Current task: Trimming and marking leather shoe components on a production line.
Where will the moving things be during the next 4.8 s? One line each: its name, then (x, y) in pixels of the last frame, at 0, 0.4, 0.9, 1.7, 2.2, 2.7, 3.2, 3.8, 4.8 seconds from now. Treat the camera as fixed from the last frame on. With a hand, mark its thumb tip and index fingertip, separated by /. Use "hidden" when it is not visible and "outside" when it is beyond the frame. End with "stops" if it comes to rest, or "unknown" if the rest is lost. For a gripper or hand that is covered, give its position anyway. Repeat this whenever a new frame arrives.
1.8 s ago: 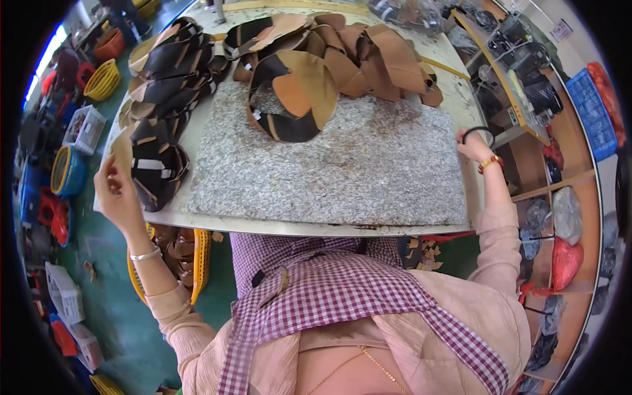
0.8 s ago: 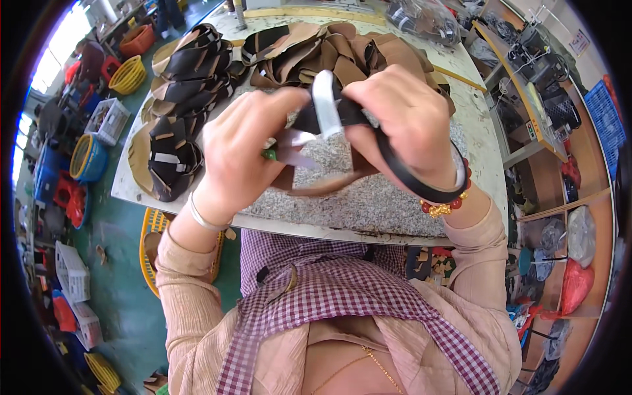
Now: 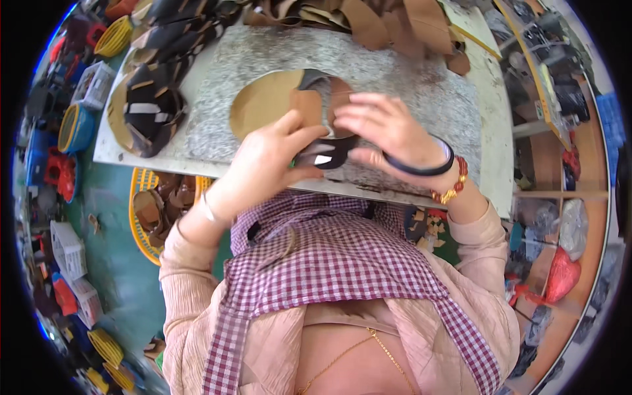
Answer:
green-handled thread snips: (310, 153) (312, 104) (331, 150) (323, 81) (351, 110) (348, 111) (348, 117) (379, 117) (381, 114)
black loop-handled tool: (420, 166) (449, 109) (401, 135) (417, 117) (470, 140) (428, 131) (450, 132) (450, 144) (450, 135)
tan and black leather shoe upper: (294, 114) (328, 95) (321, 93) (330, 93) (348, 109) (342, 109) (350, 106) (364, 109) (382, 125)
left hand: (314, 170)/(319, 129) (333, 132)/(324, 111) (367, 158)/(370, 135) (322, 109)/(332, 90) (347, 136)/(353, 129) (351, 129)/(350, 136) (349, 139)/(349, 136) (380, 137)/(384, 123) (390, 139)/(389, 135)
right hand: (350, 149)/(343, 119) (471, 81)/(430, 42) (429, 111)/(389, 46) (385, 106)/(382, 110) (413, 122)/(409, 133) (380, 131)/(387, 142) (408, 121)/(412, 125) (415, 132)/(417, 128) (412, 131)/(416, 126)

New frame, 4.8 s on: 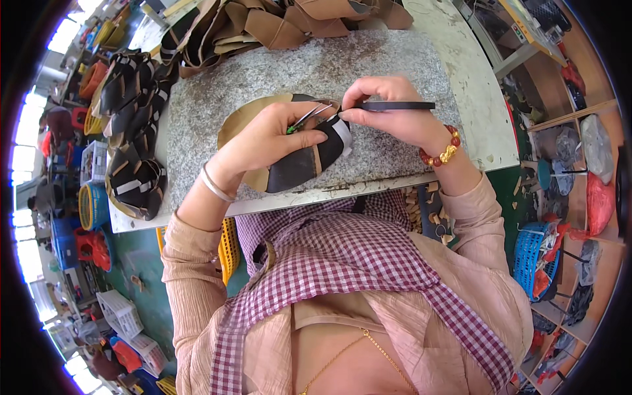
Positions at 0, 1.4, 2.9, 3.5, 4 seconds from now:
green-handled thread snips: (307, 118) (301, 148) (322, 115) (297, 180) hidden
black loop-handled tool: (393, 106) (403, 156) (402, 155) (415, 157) (434, 142)
tan and black leather shoe upper: (284, 141) (337, 115) (327, 116) (322, 128) (51, 148)
left hand: (326, 139)/(326, 134) (307, 162)/(310, 151) (313, 132)/(328, 113) (289, 180)/(296, 167) (38, 144)/(38, 134)
right hand: (347, 120)/(349, 113) (355, 157)/(358, 152) (367, 144)/(367, 140) (381, 148)/(379, 144) (368, 127)/(351, 80)

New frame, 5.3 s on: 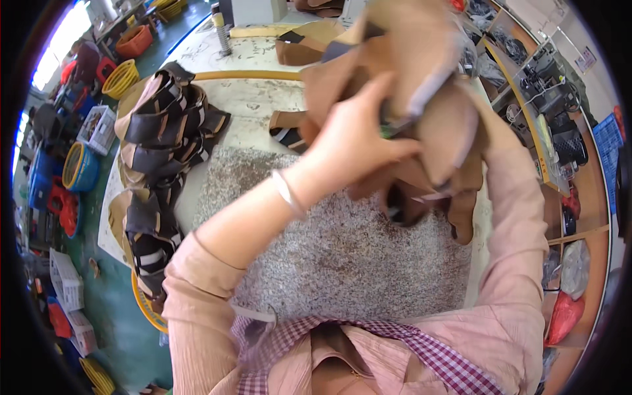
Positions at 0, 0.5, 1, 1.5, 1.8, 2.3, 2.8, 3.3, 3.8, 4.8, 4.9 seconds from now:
green-handled thread snips: (393, 128) (318, 306) (338, 234) (205, 292) (200, 277) (193, 253) (171, 249) (141, 242) (90, 288) (183, 220) (187, 228)
black loop-handled tool: hidden hidden (434, 295) (380, 272) (351, 302) (408, 293) (321, 332) (313, 298) (314, 224) (325, 271) (328, 268)
bunch of brown leather shoe uppers: (400, 114) (393, 228) (398, 228) (379, 244) (373, 246) (403, 214) (373, 326) stops
beige and black leather shoe upper: hidden hidden hidden (151, 262) (147, 219) (120, 260) (120, 260) (120, 260) hidden hidden hidden
white-edged tan and black shoe upper: hidden hidden hidden (218, 319) (218, 319) (218, 319) (254, 264) (198, 310) (114, 255) (220, 261) (220, 261)
tan and black leather shoe upper: hidden hidden hidden (275, 214) (275, 214) (275, 214) (275, 214) (275, 214) (281, 215) (219, 256) (216, 250)
left hand: (413, 151)/(397, 82) (315, 300)/(310, 241) (333, 239)/(327, 195) (208, 289)/(191, 267) (163, 245)/(145, 218) (182, 252)/(183, 234) (212, 209)/(209, 195) (157, 254)/(167, 225) (90, 267)/(74, 243) (212, 253)/(206, 217) (215, 262)/(213, 231)
right hand: (399, 107)/(414, 118) (306, 151)/(334, 160) (373, 250)/(362, 225) (334, 225)/(323, 213) (306, 267)/(294, 256) (369, 261)/(364, 253) (274, 298)/(256, 291) (248, 298)/(233, 263) (236, 227)/(231, 209) (233, 250)/(234, 235) (230, 234)/(230, 216)

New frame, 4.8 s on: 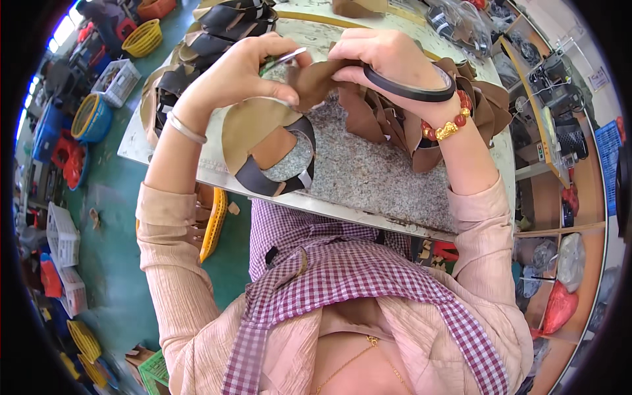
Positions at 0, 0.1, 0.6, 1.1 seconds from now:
green-handled thread snips: (280, 61) (282, 67) (332, 72) (376, 81)
black loop-handled tool: (410, 90) (408, 95) (423, 30) (481, 116)
bunch of brown leather shoe uppers: (425, 111) (425, 111) (425, 111) (447, 114)
tan and black leather shoe upper: (318, 81) (316, 76) (280, 37) (301, 157)
left hand: (295, 97)/(303, 62) (297, 105)/(305, 75) (250, 39)/(278, 8) (373, 98)/(380, 81)
right hand: (336, 72)/(340, 61) (335, 62)/(339, 50) (358, 45)/(352, 36) (447, 91)/(448, 85)

